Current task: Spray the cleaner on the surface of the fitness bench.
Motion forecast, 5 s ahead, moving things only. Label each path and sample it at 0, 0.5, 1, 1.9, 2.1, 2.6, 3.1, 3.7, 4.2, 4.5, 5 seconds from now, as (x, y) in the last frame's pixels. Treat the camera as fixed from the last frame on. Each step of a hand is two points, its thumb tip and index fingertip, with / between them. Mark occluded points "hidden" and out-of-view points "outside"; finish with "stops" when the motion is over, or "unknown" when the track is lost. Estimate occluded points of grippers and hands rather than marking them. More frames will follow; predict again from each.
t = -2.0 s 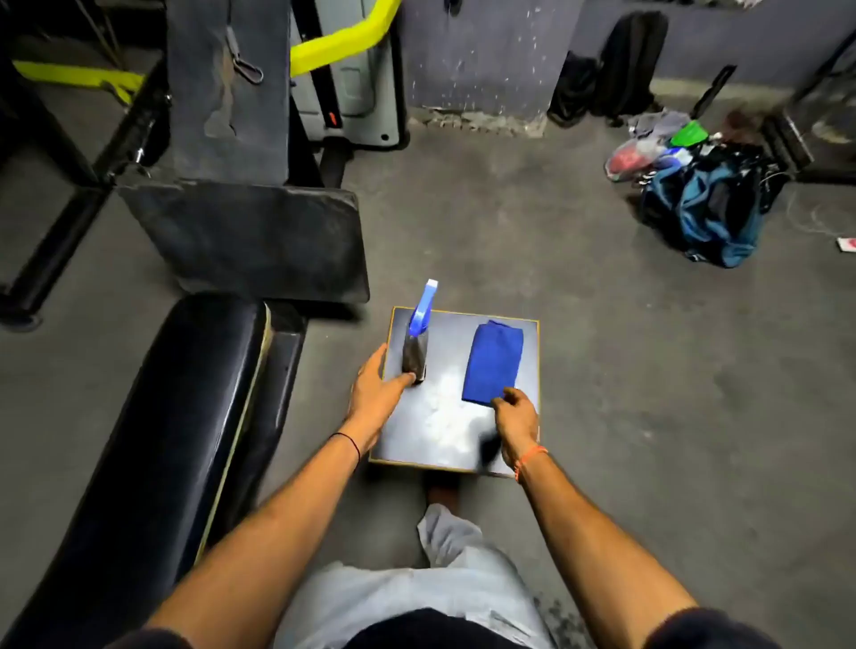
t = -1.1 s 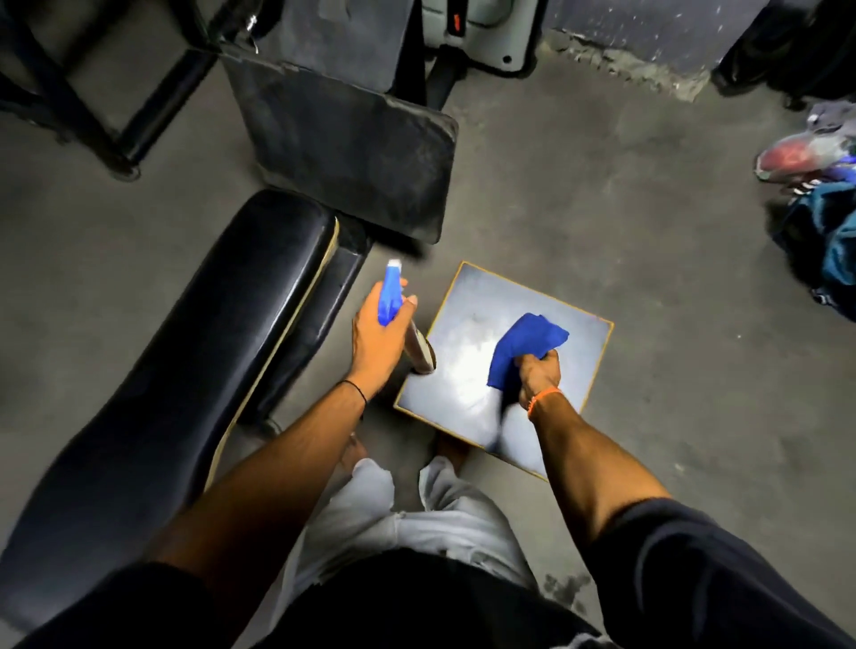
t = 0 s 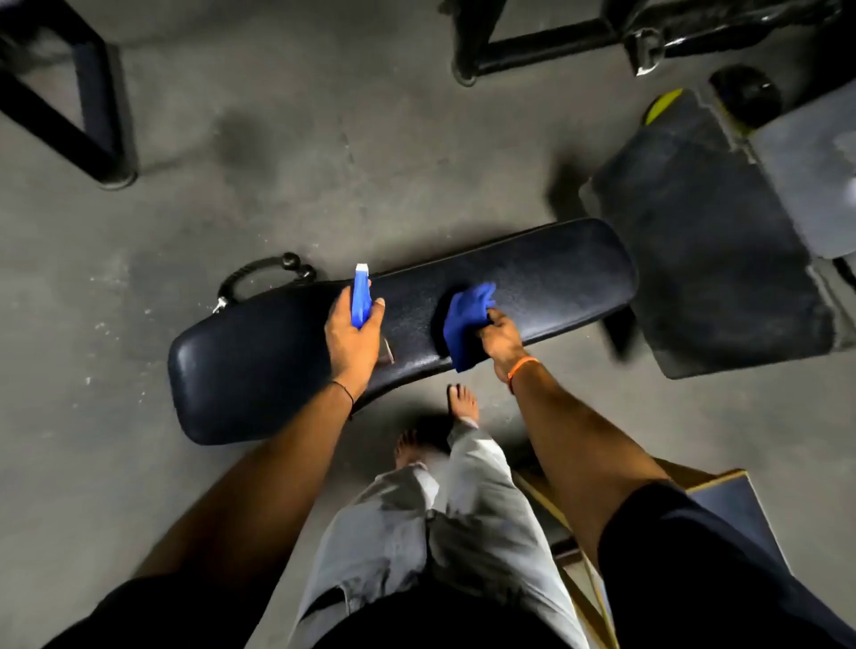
clear spray bottle with blue nozzle: (369, 321) (393, 294) (398, 301) (446, 330) (452, 362) (471, 377) (476, 360) (444, 392) (416, 365) (402, 387) (336, 408)
folded blue cloth: (468, 322) (467, 293) (468, 286) (468, 298) stops
left hand: (380, 302)/(372, 293) (408, 283)/(397, 274) (421, 289)/(387, 275) (370, 363)/(339, 331) (374, 373)/(336, 330) (374, 376)/(334, 329) (372, 377)/(333, 329) (337, 387)/(289, 353) (321, 398)/(266, 367) (305, 400)/(265, 368) (227, 414)/(219, 403)
right hand: (484, 344)/(472, 319) (474, 339)/(458, 306) (466, 314)/(445, 303) (421, 321)/(415, 297) (415, 350)/(424, 348) (439, 358)/(441, 362) (439, 335)/(452, 347) (402, 385)/(418, 392) (374, 348)/(387, 352) (355, 380)/(375, 383) (293, 410)/(321, 411)

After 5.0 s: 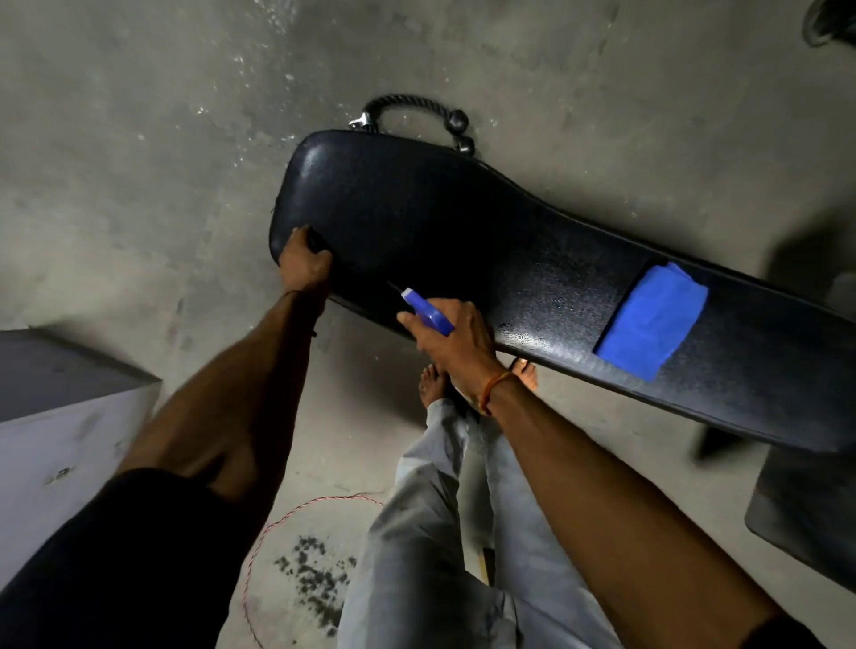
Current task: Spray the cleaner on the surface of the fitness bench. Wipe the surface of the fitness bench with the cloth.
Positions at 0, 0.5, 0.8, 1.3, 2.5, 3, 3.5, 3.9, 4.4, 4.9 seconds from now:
clear spray bottle with blue nozzle: (449, 348) (472, 300) (504, 351) (616, 346) (770, 363) (776, 375) stops
folded blue cloth: (653, 321) (653, 321) (653, 321) (653, 321) (653, 321) (653, 321) (653, 321) (653, 316) (585, 316) (575, 273)
left hand: (325, 261)/(321, 239) (354, 273)/(320, 233) (355, 271)/(320, 229) (500, 321)/(492, 274) (536, 336)/(561, 263) (538, 336)/(562, 263) (539, 333)/(557, 264) (504, 266)/(502, 220) stops
right hand: (401, 314)/(430, 338) (424, 234)/(440, 271) (452, 295)/(470, 319) (627, 310)/(629, 327) (762, 349)/(827, 351) (726, 387)/(796, 382) (648, 402)/(662, 380) (631, 303)/(660, 286) (566, 298)/(589, 269) (566, 239)/(587, 207)

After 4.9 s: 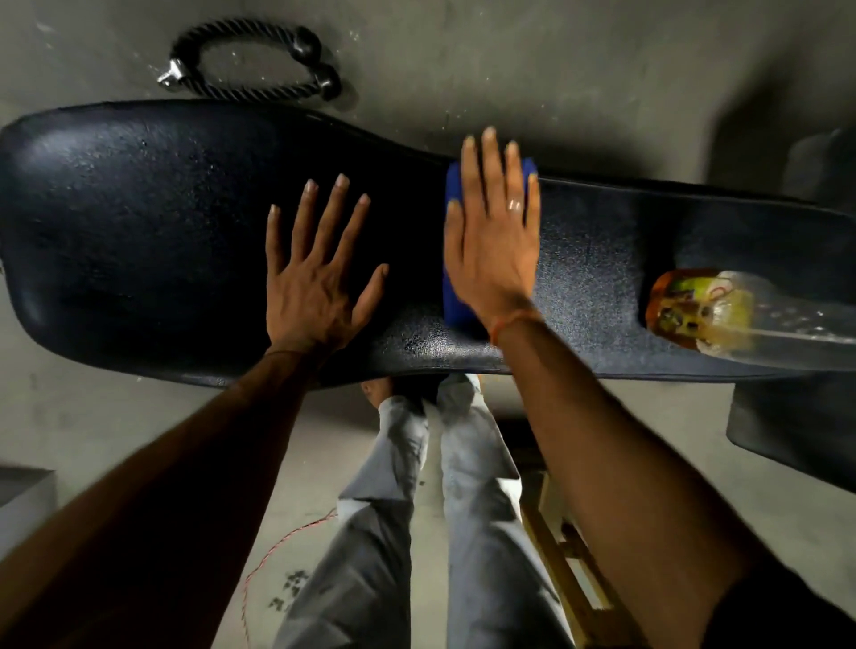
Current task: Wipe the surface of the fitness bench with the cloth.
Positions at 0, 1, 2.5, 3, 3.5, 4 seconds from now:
folded blue cloth: (490, 244) (495, 266) (405, 308) (347, 316) (317, 310) (305, 205)
left hand: (377, 266)/(354, 198) (377, 266)/(353, 197) (257, 241)/(226, 172) (236, 243)/(197, 172) stops
right hand: (461, 202)/(481, 145) (465, 235)/(492, 176) (382, 280)/(392, 219) (333, 300)/(338, 240) (307, 285)/(323, 225) (286, 179)/(305, 115)

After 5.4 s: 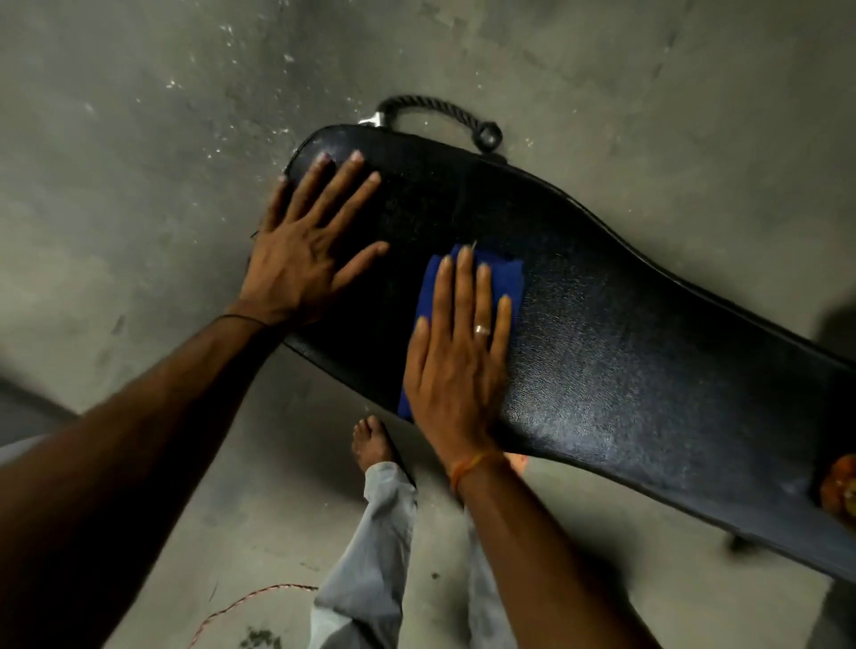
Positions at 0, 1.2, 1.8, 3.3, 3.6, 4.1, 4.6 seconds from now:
folded blue cloth: (463, 337) (407, 274) (382, 258) (346, 257) (356, 162) (320, 207) (298, 259)
left hand: (378, 244)/(370, 176) (325, 217)/(322, 159) (311, 212)/(321, 163) (384, 276)/(371, 209) (400, 156)/(378, 98) (373, 201)/(344, 146) (341, 251)/(321, 192)
right hand: (431, 317)/(462, 264) (366, 259)/(390, 198) (343, 246)/(363, 185) (439, 249)/(462, 195) stops

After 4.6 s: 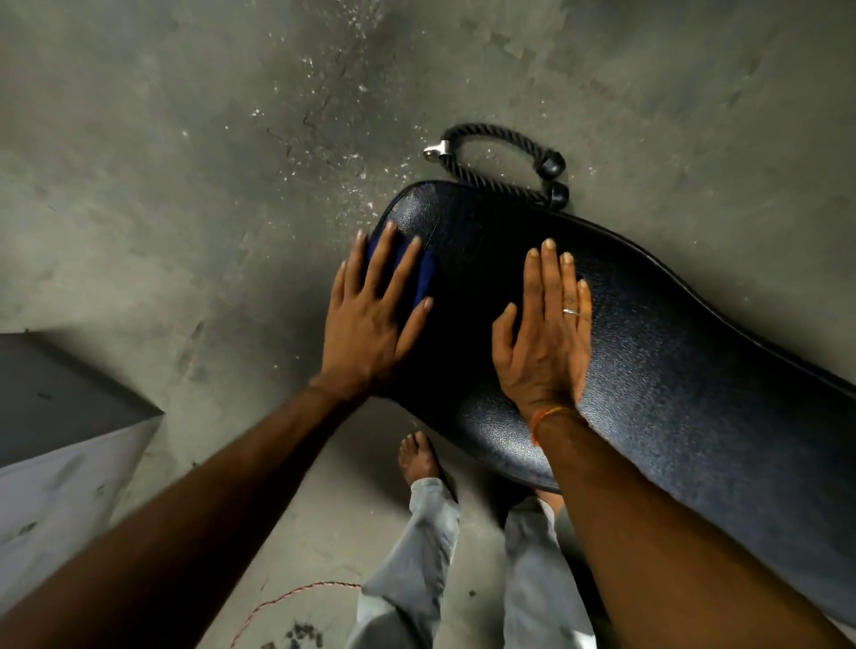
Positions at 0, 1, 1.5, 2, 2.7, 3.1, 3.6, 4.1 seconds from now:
folded blue cloth: (384, 301) (408, 321) (431, 260) (455, 239) (474, 320) (478, 335) (478, 335) (489, 407)
left hand: (428, 300)/(411, 244) (445, 322)/(443, 264) (473, 250)/(468, 194) (495, 224)/(488, 170) (514, 314)/(506, 256) (451, 255)/(437, 204) (436, 273)/(434, 208) (435, 275)/(435, 208)
right hand: (517, 306)/(545, 250) (518, 305)/(546, 249) (526, 302)/(546, 251) (525, 301)/(546, 249) (536, 307)/(551, 254) (538, 311)/(548, 256) (532, 310)/(537, 261) (495, 397)/(527, 353)

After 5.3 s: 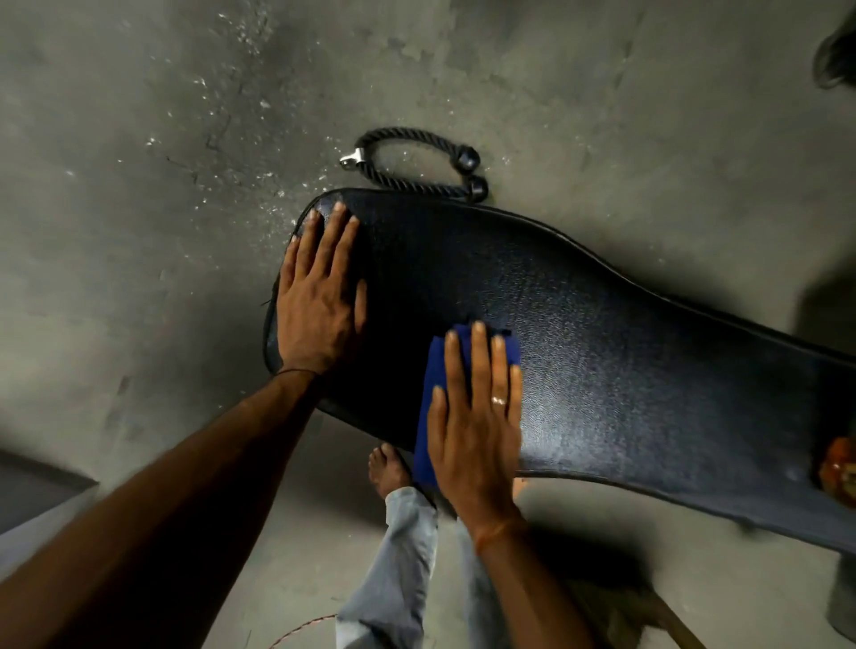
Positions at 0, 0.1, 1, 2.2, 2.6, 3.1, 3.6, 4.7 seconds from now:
folded blue cloth: (468, 407) (481, 392) (554, 334) (630, 425) (672, 344) (683, 350) (706, 371) (669, 392)
left hand: (361, 276)/(345, 216) (362, 279)/(346, 217) (460, 299)/(450, 241) (485, 315)/(479, 259) (484, 317)/(481, 258) (512, 330)/(507, 264) (640, 335)/(642, 282) (683, 410)/(709, 363)
right hand: (440, 387)/(460, 333) (457, 367)/(474, 314) (537, 315)/(564, 264) (614, 408)/(646, 364) (668, 327)/(691, 288) (677, 328)/(703, 286) (694, 352)/(720, 308) outside

